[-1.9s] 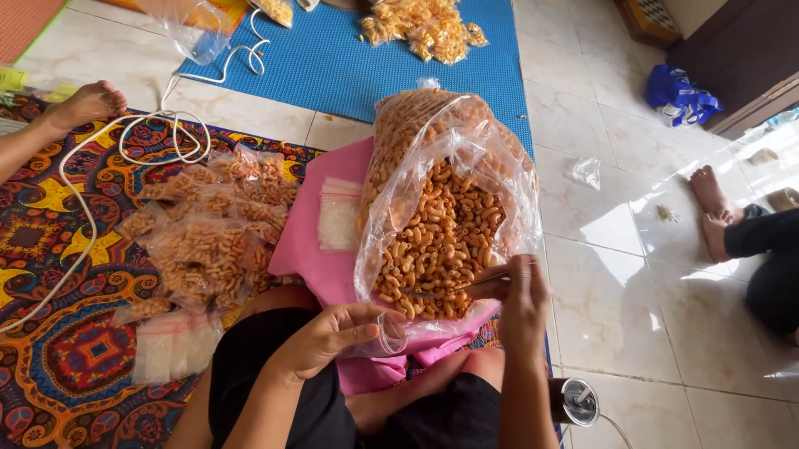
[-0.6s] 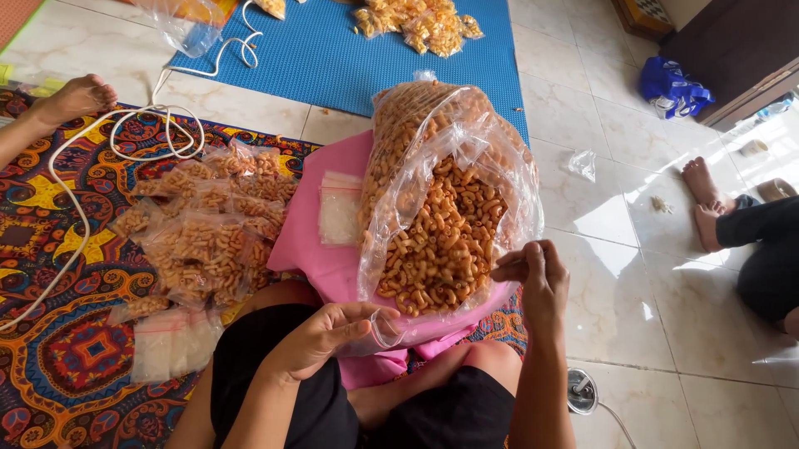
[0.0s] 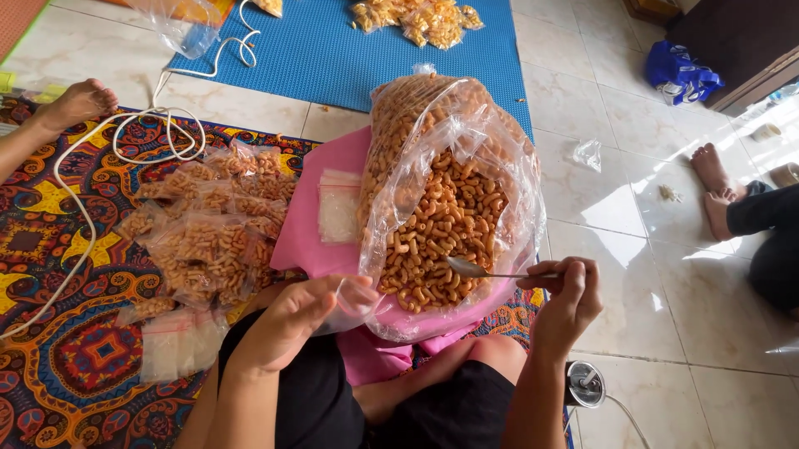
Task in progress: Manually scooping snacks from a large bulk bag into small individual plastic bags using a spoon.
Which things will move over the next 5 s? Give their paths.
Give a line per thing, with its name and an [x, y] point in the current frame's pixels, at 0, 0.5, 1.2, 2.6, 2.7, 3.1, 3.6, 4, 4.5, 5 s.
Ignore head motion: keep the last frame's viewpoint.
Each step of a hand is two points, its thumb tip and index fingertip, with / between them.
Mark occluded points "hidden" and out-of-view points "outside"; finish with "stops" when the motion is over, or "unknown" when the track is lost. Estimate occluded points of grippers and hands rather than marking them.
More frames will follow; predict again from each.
metal spoon: [502, 274] [486, 268] [528, 226] [533, 228] [533, 252] [481, 253] [486, 250] [542, 227] [510, 214] [508, 216]
small clear zip bag: [347, 306] [399, 257] [433, 264] [419, 250] [412, 247] [407, 243] [408, 247] [431, 255] [441, 251] [448, 251]
left hand: [333, 298]/[355, 315] [387, 239]/[410, 224] [432, 236]/[446, 237] [417, 225]/[439, 220] [401, 221]/[423, 213] [395, 217]/[412, 207] [401, 223]/[418, 213] [435, 224]/[446, 223] [446, 221]/[449, 225] [445, 217]/[459, 229]
right hand: [578, 268]/[560, 269] [542, 279]/[525, 277] [623, 219]/[594, 205] [644, 257]/[615, 236] [626, 267]/[601, 253] [538, 268]/[520, 265] [538, 263]/[521, 261] [632, 236]/[611, 230] [575, 190]/[549, 188] [587, 196]/[555, 196]

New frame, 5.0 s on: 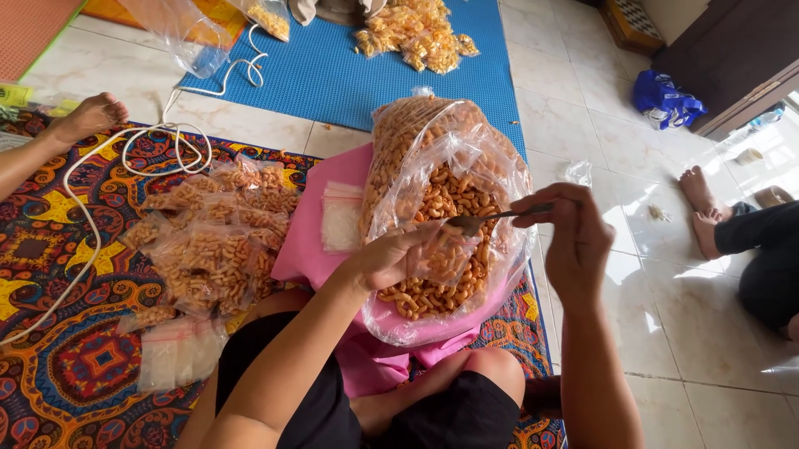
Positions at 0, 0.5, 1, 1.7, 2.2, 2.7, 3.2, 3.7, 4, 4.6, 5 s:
metal spoon: [497, 216] [503, 215] [508, 221] [465, 274] [482, 261] [519, 229] [504, 213] [498, 198] [488, 209] [498, 203] [507, 205]
small clear zip bag: [442, 254] [439, 254] [445, 259] [380, 261] [404, 269] [429, 261] [437, 255] [432, 241] [437, 240] [436, 250] [433, 250]
left hand: [439, 221]/[452, 233] [437, 224]/[455, 230] [435, 227]/[454, 230] [352, 238]/[386, 228] [383, 241]/[406, 250] [426, 224]/[446, 234] [435, 220]/[452, 228] [434, 209]/[446, 218] [439, 204]/[449, 219] [453, 244]/[455, 239] [447, 244]/[455, 238]
right hand: [569, 196]/[540, 197] [587, 200]/[556, 198] [590, 218]/[559, 214] [519, 283]/[507, 281] [546, 268]/[525, 265] [607, 236]/[580, 223] [588, 217]/[560, 208] [577, 186]/[549, 184] [528, 183]/[504, 194] [568, 186]/[541, 191] [581, 191]/[553, 195]

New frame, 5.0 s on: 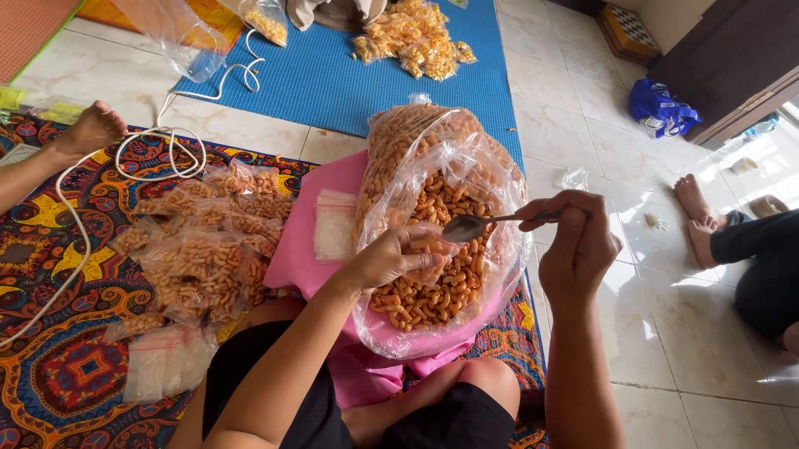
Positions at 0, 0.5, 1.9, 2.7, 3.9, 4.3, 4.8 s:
metal spoon: [502, 218] [482, 279] [515, 249] [502, 240] [502, 318] [490, 307] [492, 330]
small clear zip bag: [428, 262] [402, 255] [417, 276] [429, 272] [436, 281] [432, 286] [432, 302]
left hand: [442, 256]/[451, 250] [398, 231]/[413, 241] [417, 240]/[436, 259] [439, 268]/[445, 259] [449, 285]/[457, 270] [451, 290]/[450, 277] [440, 296]/[437, 289]
right hand: [577, 206]/[549, 209] [553, 265]/[524, 267] [613, 253]/[585, 245] [598, 266]/[567, 247] [470, 284]/[470, 272] [458, 289]/[457, 288] [461, 304]/[463, 308]

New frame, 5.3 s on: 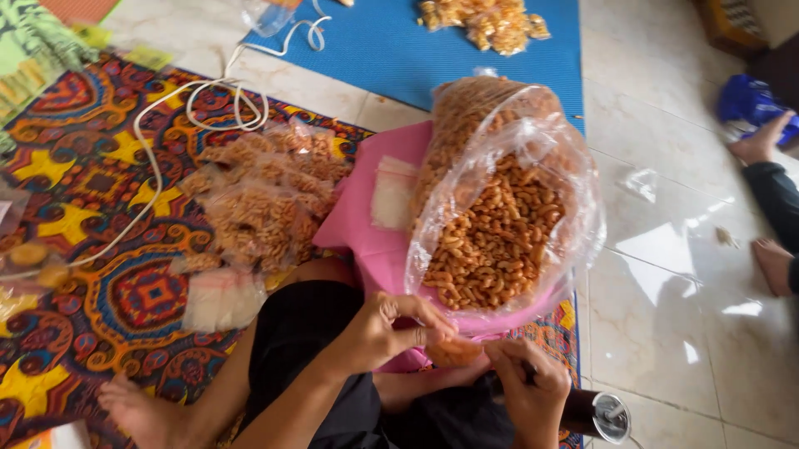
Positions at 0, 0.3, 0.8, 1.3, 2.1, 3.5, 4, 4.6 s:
metal spoon: [522, 373] [521, 378] [514, 400] [514, 414] [545, 397] [491, 383] [483, 392] [473, 403]
small clear zip bag: [454, 349] [322, 308] [240, 217] hidden hidden hidden hidden hidden
small clear zip bag: hidden hidden hidden [384, 201] [390, 196] [447, 375] [442, 369] [451, 364]
left hand: [439, 338]/[442, 337] [304, 287]/[313, 283] [237, 223]/[225, 214] [368, 182]/[355, 180] [370, 176]/[375, 172] [449, 397]/[472, 374] [456, 382]/[465, 368] [453, 417]/[460, 410]
right hand: [491, 352]/[492, 349] [500, 363]/[488, 354] [517, 352]/[499, 348] [521, 360]/[504, 355] [535, 372]/[517, 370] [463, 383]/[465, 374] [471, 390]/[457, 378] [459, 407]/[467, 404]

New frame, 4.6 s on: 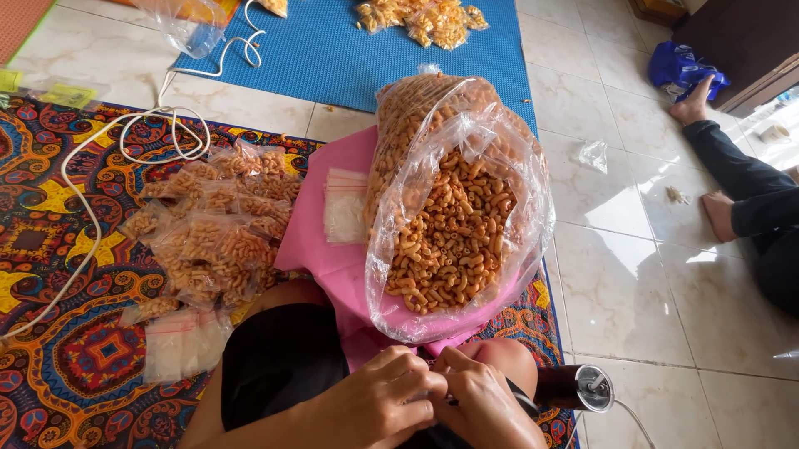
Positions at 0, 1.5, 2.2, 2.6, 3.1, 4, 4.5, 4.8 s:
metal spoon: [452, 398] [461, 217] [461, 222] [441, 225] [453, 248] [503, 238] [502, 259] [472, 283]
small clear zip bag: [426, 363] [368, 358] [359, 360] [394, 382] [407, 369] [404, 377] [394, 377] [400, 381]
left hand: [428, 418]/[434, 410] [363, 350]/[366, 344] [357, 349]/[361, 341] [394, 369]/[394, 363] [404, 366]/[406, 362] [396, 374]/[398, 370] [386, 372]/[386, 368] [395, 374]/[393, 370]
right hand: [439, 405]/[446, 400] [464, 254]/[459, 253] [456, 262]/[456, 257] [436, 268]/[436, 268] [457, 270]/[452, 267] [546, 264]/[532, 257] [532, 281]/[513, 281] [479, 281]/[465, 283]

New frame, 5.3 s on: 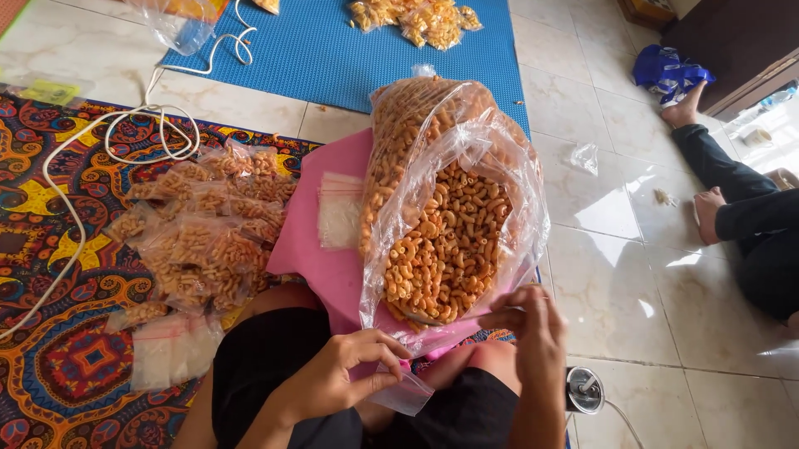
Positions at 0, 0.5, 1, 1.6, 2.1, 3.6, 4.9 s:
metal spoon: [459, 319] [480, 292] [498, 302] [482, 274] [492, 274] [484, 266] [490, 246]
small clear zip bag: [401, 389] [406, 386] [396, 340] [400, 301] [419, 298] [410, 277] [440, 273]
left hand: [395, 386]/[396, 380] [398, 383]/[398, 379] [392, 341]/[395, 336] [402, 274]/[394, 280] [420, 280]/[420, 270] [393, 265]/[394, 266] [446, 254]/[442, 256]
right hand: [533, 293]/[514, 299] [527, 270]/[508, 281] [575, 303]/[550, 298] [536, 281]/[510, 277] [575, 300]/[558, 292] [535, 272]/[513, 276] [529, 237]/[509, 236]

